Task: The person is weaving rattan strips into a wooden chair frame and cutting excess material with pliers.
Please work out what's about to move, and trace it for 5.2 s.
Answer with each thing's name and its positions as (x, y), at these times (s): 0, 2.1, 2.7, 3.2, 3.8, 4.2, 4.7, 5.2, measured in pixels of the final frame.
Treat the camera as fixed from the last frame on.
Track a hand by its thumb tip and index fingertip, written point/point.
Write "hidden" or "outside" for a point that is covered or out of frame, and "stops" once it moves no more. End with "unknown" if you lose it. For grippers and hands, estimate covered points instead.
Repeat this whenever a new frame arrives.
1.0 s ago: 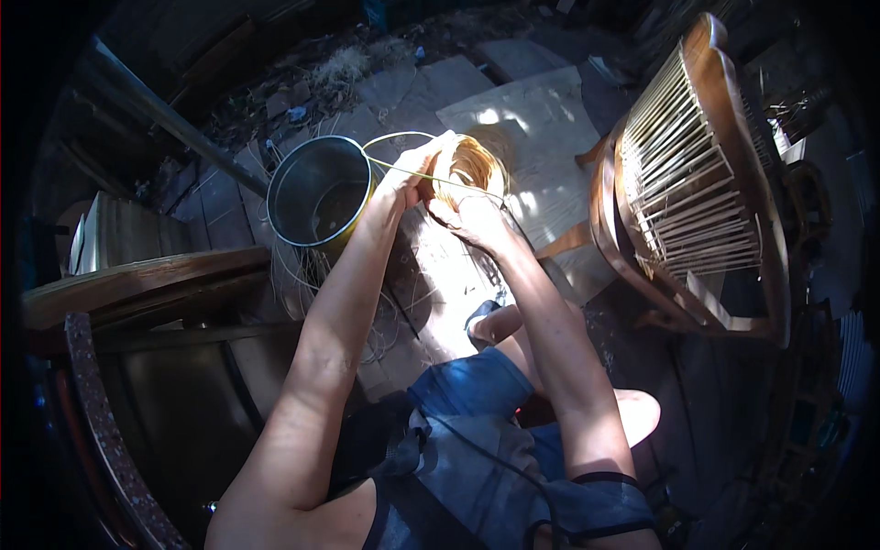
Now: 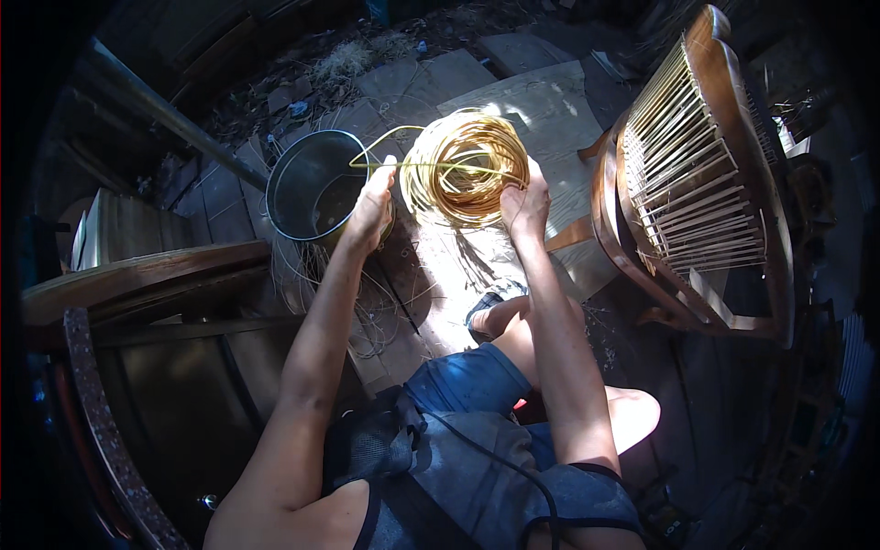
bundle of rattan strips: (465, 168) (485, 142) (457, 145) (485, 145) (434, 162) (524, 199) (508, 271) (410, 300)
left hand: (386, 166)/(384, 167) (438, 156)/(414, 113) (433, 124)/(448, 100) (453, 205)/(415, 184) (469, 112)/(481, 108) (473, 271)/(500, 245) (550, 251)/(543, 214) (480, 218)/(473, 220)
right hand: (498, 172)/(505, 155) (522, 157)/(517, 147) (452, 197)/(506, 115) (524, 145)/(532, 130) (441, 282)/(464, 244) (579, 196)/(525, 188) (575, 251)/(576, 224) (648, 439)/(648, 429)

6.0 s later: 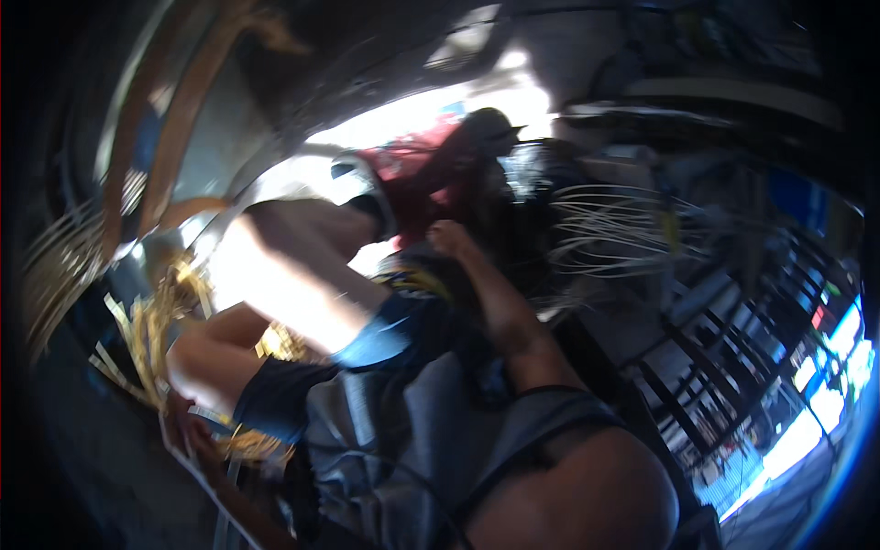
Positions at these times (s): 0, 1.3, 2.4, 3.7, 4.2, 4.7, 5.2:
bundle of rattan strips: (172, 364) (160, 464) (171, 498) (165, 492) (162, 483) (169, 479) (171, 481)
yellow-handled cutting pliers: (670, 227) (658, 370) outside outside (195, 547) outside outside
left hand: (176, 409)/(173, 395) (156, 463)/(159, 450) (169, 502)/(156, 483) (172, 489)/(154, 488) (164, 484)/(154, 472) (183, 484)/(140, 465) (183, 488)/(140, 463)
right hand: (423, 243)/(425, 241) (571, 261)/(577, 170) (204, 517)/(203, 503) (192, 493)/(193, 480) (186, 482)/(178, 459) (212, 507)/(211, 479) (217, 507)/(219, 482)

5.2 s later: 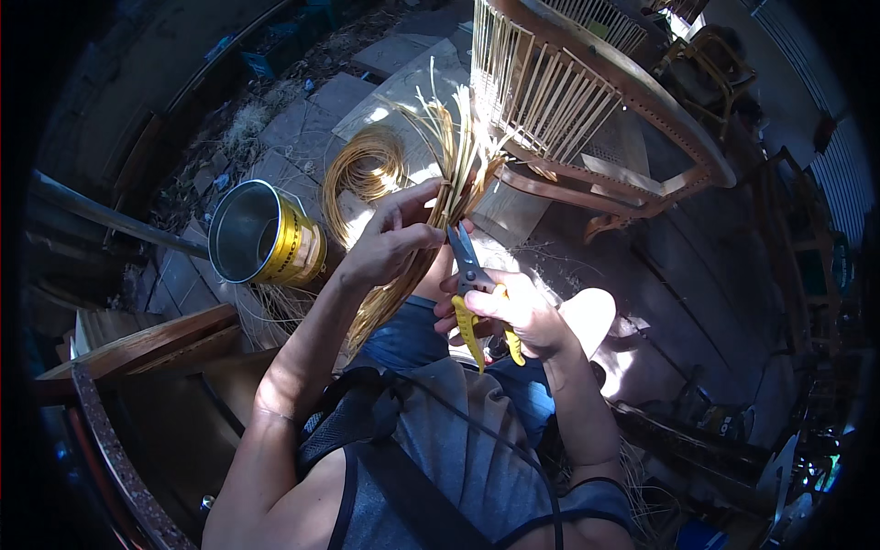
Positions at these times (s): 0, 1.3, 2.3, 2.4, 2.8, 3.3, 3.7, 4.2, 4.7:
bundle of rattan strips: (440, 220) (453, 235) (454, 221) (453, 217) (448, 215) (453, 225) (462, 217) (453, 217) (463, 221)
yellow-handled cutting pliers: (474, 291) (493, 289) (482, 286) (480, 282) (501, 280) (480, 286) (509, 276) (473, 282) (481, 285)
left hand: (439, 237)/(466, 185) (449, 257)/(478, 232) (454, 237)/(469, 218) (455, 233)/(471, 214) (449, 229)/(465, 216) (454, 241)/(468, 228) (462, 235)/(465, 228) (449, 230)/(459, 223) (458, 239)/(470, 223)
right hand: (469, 293)/(447, 288) (481, 273)/(470, 288) (471, 263)/(454, 269) (472, 259)/(453, 265) (496, 257)/(474, 260) (475, 271)/(455, 274) (499, 264)/(486, 260) (470, 271)/(453, 276) (481, 260)/(460, 268)

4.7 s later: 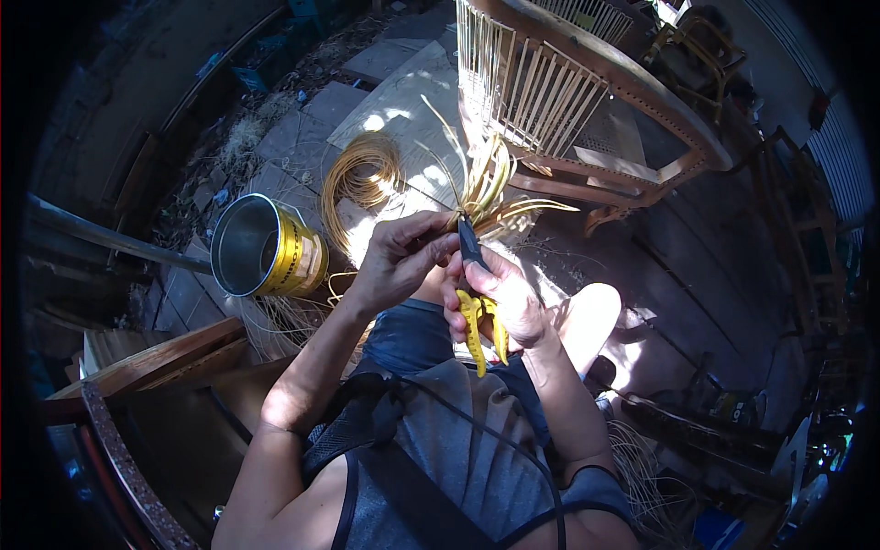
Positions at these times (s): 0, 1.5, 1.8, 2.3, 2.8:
bundle of rattan strips: (454, 223) (444, 216) (412, 207) (408, 204) (434, 135)
yellow-handled cutting pliers: (476, 285) (578, 242) (606, 236) (440, 226) (646, 152)
left hand: (449, 241)/(461, 224) (441, 214)/(442, 229) (410, 205)/(406, 218) (414, 208)/(411, 210) (363, 207)/(361, 194)
right hand: (474, 259)/(453, 270) (599, 220)/(583, 200) (623, 217)/(606, 200) (439, 239)/(433, 179) (631, 111)/(629, 90)

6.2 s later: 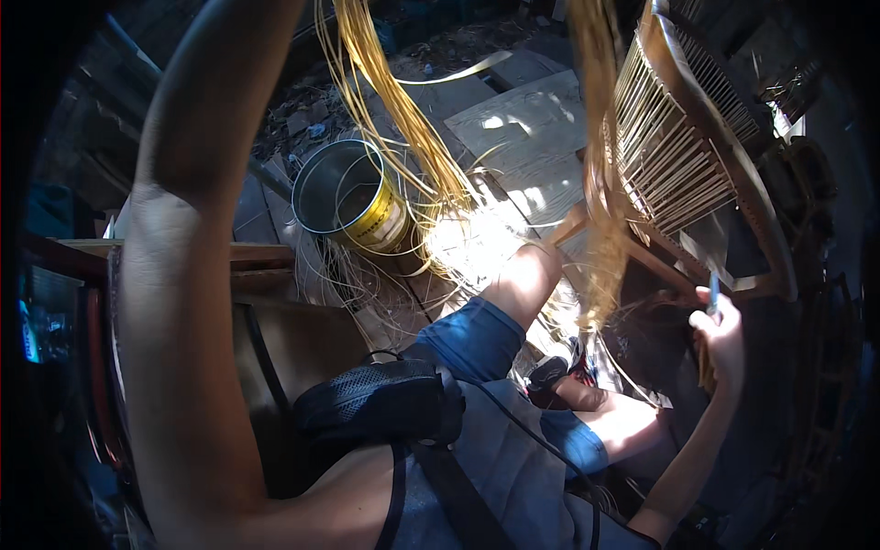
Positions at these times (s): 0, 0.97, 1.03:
bundle of rattan strips: (413, 131) (549, 181) (525, 161)
left hand: outside (599, 68)/(578, 54) (529, 2)/(518, 8)
right hand: (699, 318)/(703, 291) (648, 29)/outside (638, 35)/outside

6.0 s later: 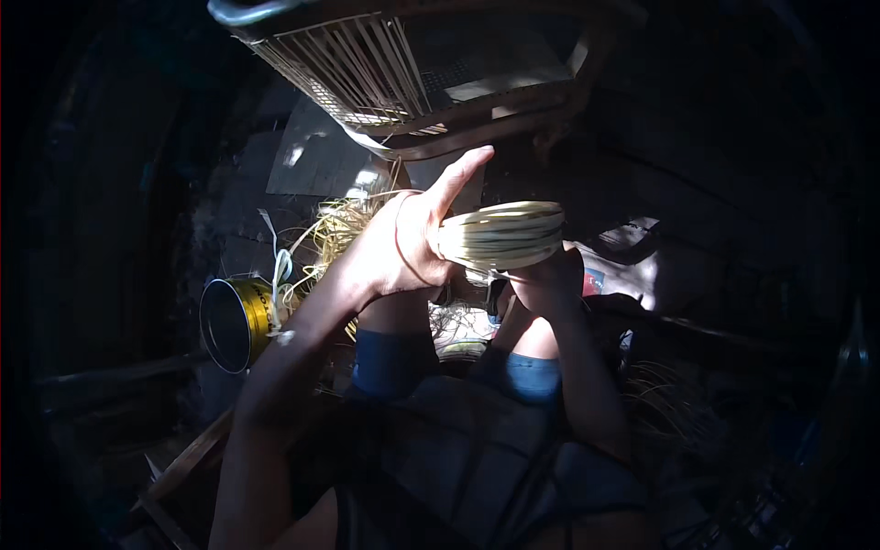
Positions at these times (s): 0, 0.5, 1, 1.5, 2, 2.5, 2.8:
bundle of rattan strips: (461, 236) (361, 248) (341, 269) (352, 257) (335, 268) (335, 287) (339, 277)
thin rattan tie strip: (399, 227) (414, 261) (435, 229) (463, 244) (414, 287) (368, 332) (366, 324)
left hand: (455, 258)/(465, 177) (433, 241)/(429, 221) (450, 262)/(448, 251) (474, 280)/(470, 266) (422, 334)/(423, 296) (361, 337)/(368, 327) (356, 343)/(350, 327)
right hand: (522, 234)/(517, 222) (443, 385)/(436, 376) (452, 339)/(451, 338) (462, 320)/(464, 314) (445, 309)/(447, 302) (369, 329)/(372, 324) (370, 309)/(378, 307)

